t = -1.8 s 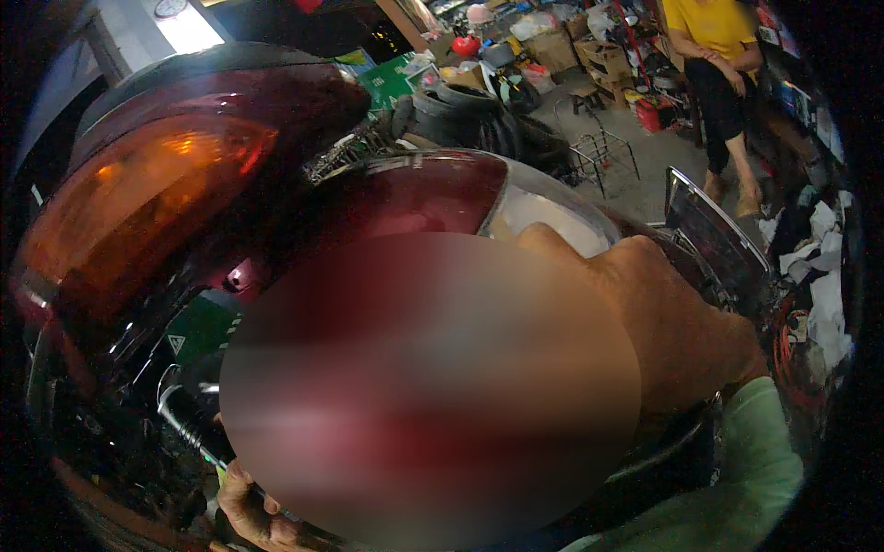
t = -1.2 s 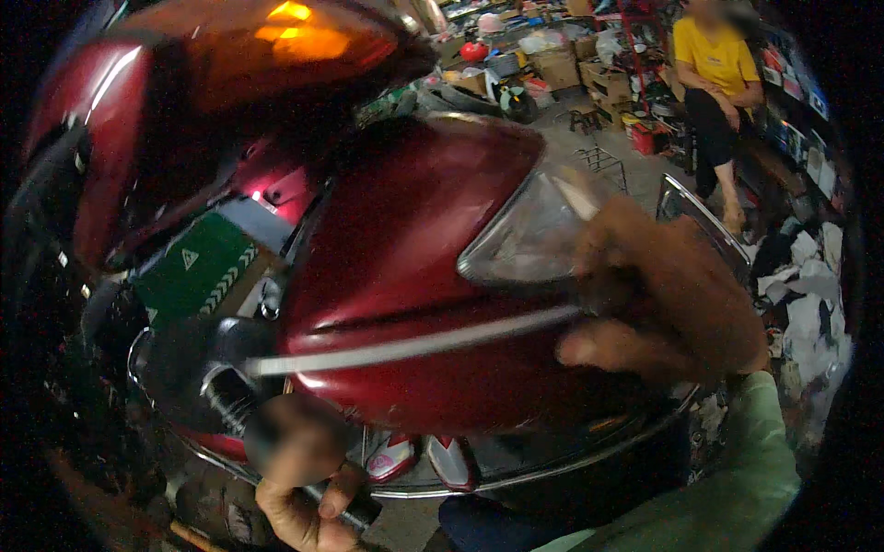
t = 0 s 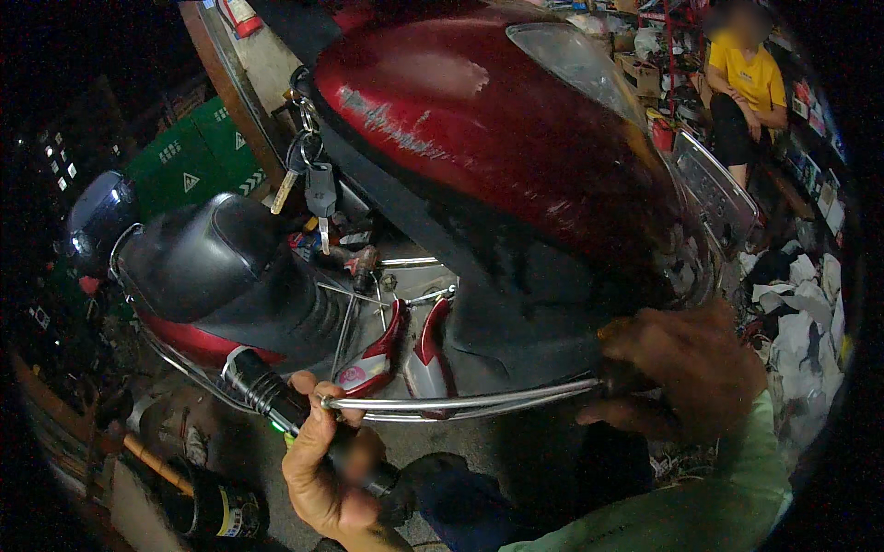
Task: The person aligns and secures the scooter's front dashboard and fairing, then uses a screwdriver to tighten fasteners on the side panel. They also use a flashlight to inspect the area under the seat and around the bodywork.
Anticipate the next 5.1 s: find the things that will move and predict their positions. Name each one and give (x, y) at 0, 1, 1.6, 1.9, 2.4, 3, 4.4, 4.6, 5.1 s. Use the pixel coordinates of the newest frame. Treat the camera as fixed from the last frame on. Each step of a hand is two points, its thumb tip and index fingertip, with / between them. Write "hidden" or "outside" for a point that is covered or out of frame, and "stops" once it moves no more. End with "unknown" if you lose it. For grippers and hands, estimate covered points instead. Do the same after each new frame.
long screwdriver with red handle: (532, 395) (538, 411) (597, 321) (669, 138) (550, 19) outside outside outside outside
black flashlight with green button: (307, 425) (310, 438) (234, 321) (195, 203) (273, 111) (272, 95) (274, 100) (276, 102) (289, 114)
small metal screw: (326, 402) (364, 415) (335, 204) outside hidden hidden hidden hidden hidden
left hand: (302, 447)/(307, 393) (361, 418)/(317, 395) (330, 330)/(311, 302) (182, 234)/(160, 168) (224, 151)/(234, 76) (227, 117)/(250, 47) (233, 127)/(256, 61) (236, 129)/(258, 65) (261, 147)/(258, 79)
right hand: (603, 422)/(617, 353) (595, 435)/(599, 382) (642, 385)/(647, 311) (715, 235)/(736, 156) (638, 110)/(600, 6) (577, 116)/(527, 4) (474, 118)/(451, 40) (457, 112)/(432, 33) (399, 71)/outside

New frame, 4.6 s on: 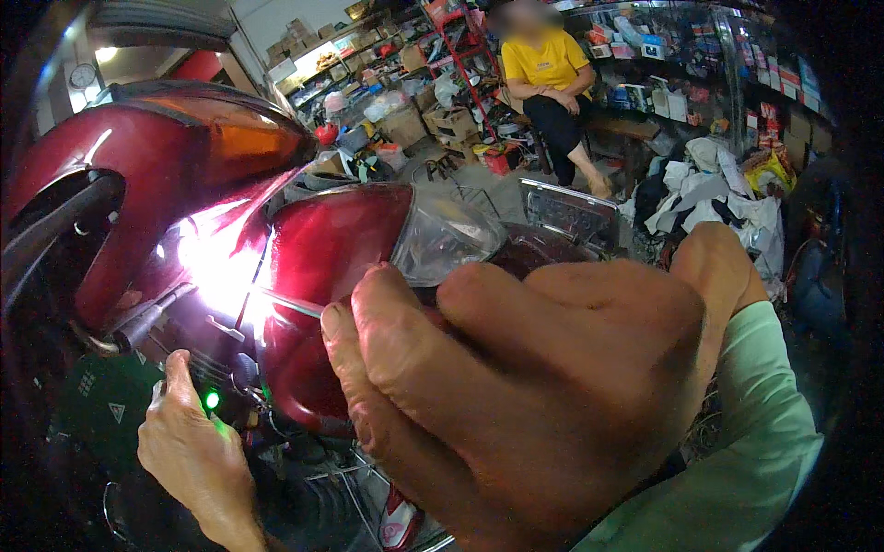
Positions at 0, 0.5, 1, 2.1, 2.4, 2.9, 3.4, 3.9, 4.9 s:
long screwdriver with red handle: (312, 310) (280, 323) (337, 350) (285, 353) (295, 346) (284, 360) (245, 382) (260, 381) (217, 406)
black flashlight with green button: (211, 386) (226, 390) (219, 388) (231, 397) (231, 404) (239, 410) (239, 422) stops
left hand: (194, 423)/(175, 359) (220, 425)/(182, 370) (205, 425)/(178, 376) (230, 421)/(204, 381) (229, 426)/(205, 389) (237, 434)/(211, 397) (239, 446)/(210, 407) (240, 441)/(212, 404) (250, 444)/(216, 410)
right hand: (424, 430)/(390, 407) (398, 451)/(368, 431) (360, 468)/(337, 450) (357, 390)/(361, 388) (349, 385)/(354, 355) (337, 401)/(329, 389) (297, 414)/(238, 399) (314, 440)/(307, 415) (288, 441)/(201, 430)

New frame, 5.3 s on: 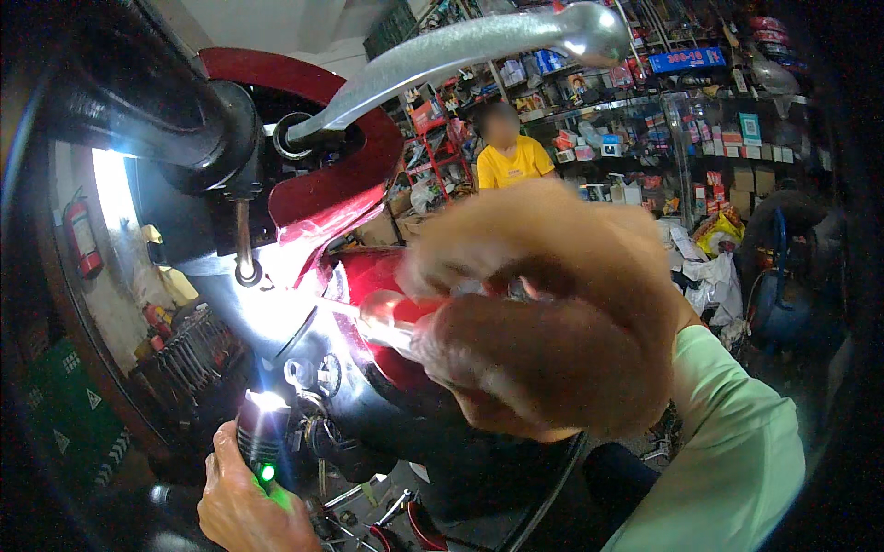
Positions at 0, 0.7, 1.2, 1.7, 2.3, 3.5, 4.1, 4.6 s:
long screwdriver with red handle: (387, 319) (401, 308) (414, 261) (394, 287) (383, 288) (410, 258) (419, 250) (409, 232)
black flashlight with green button: (264, 453) (266, 451) (266, 425) (272, 408) (271, 399) (289, 385) (288, 390) (282, 396)
left hand: (265, 478)/(234, 433) (261, 478)/(231, 425) (276, 446)/(232, 390) (273, 425)/(250, 357) (288, 418)/(242, 343) (302, 404)/(247, 339) (294, 408)/(244, 339) (293, 410)/(244, 343)
right hand: (417, 372)/(450, 313) (431, 369)/(461, 301) (417, 353)/(412, 258) (440, 326)/(442, 280) (449, 338)/(452, 274) (483, 269)/(475, 207) (469, 289)/(477, 232) (472, 240)/(454, 186)

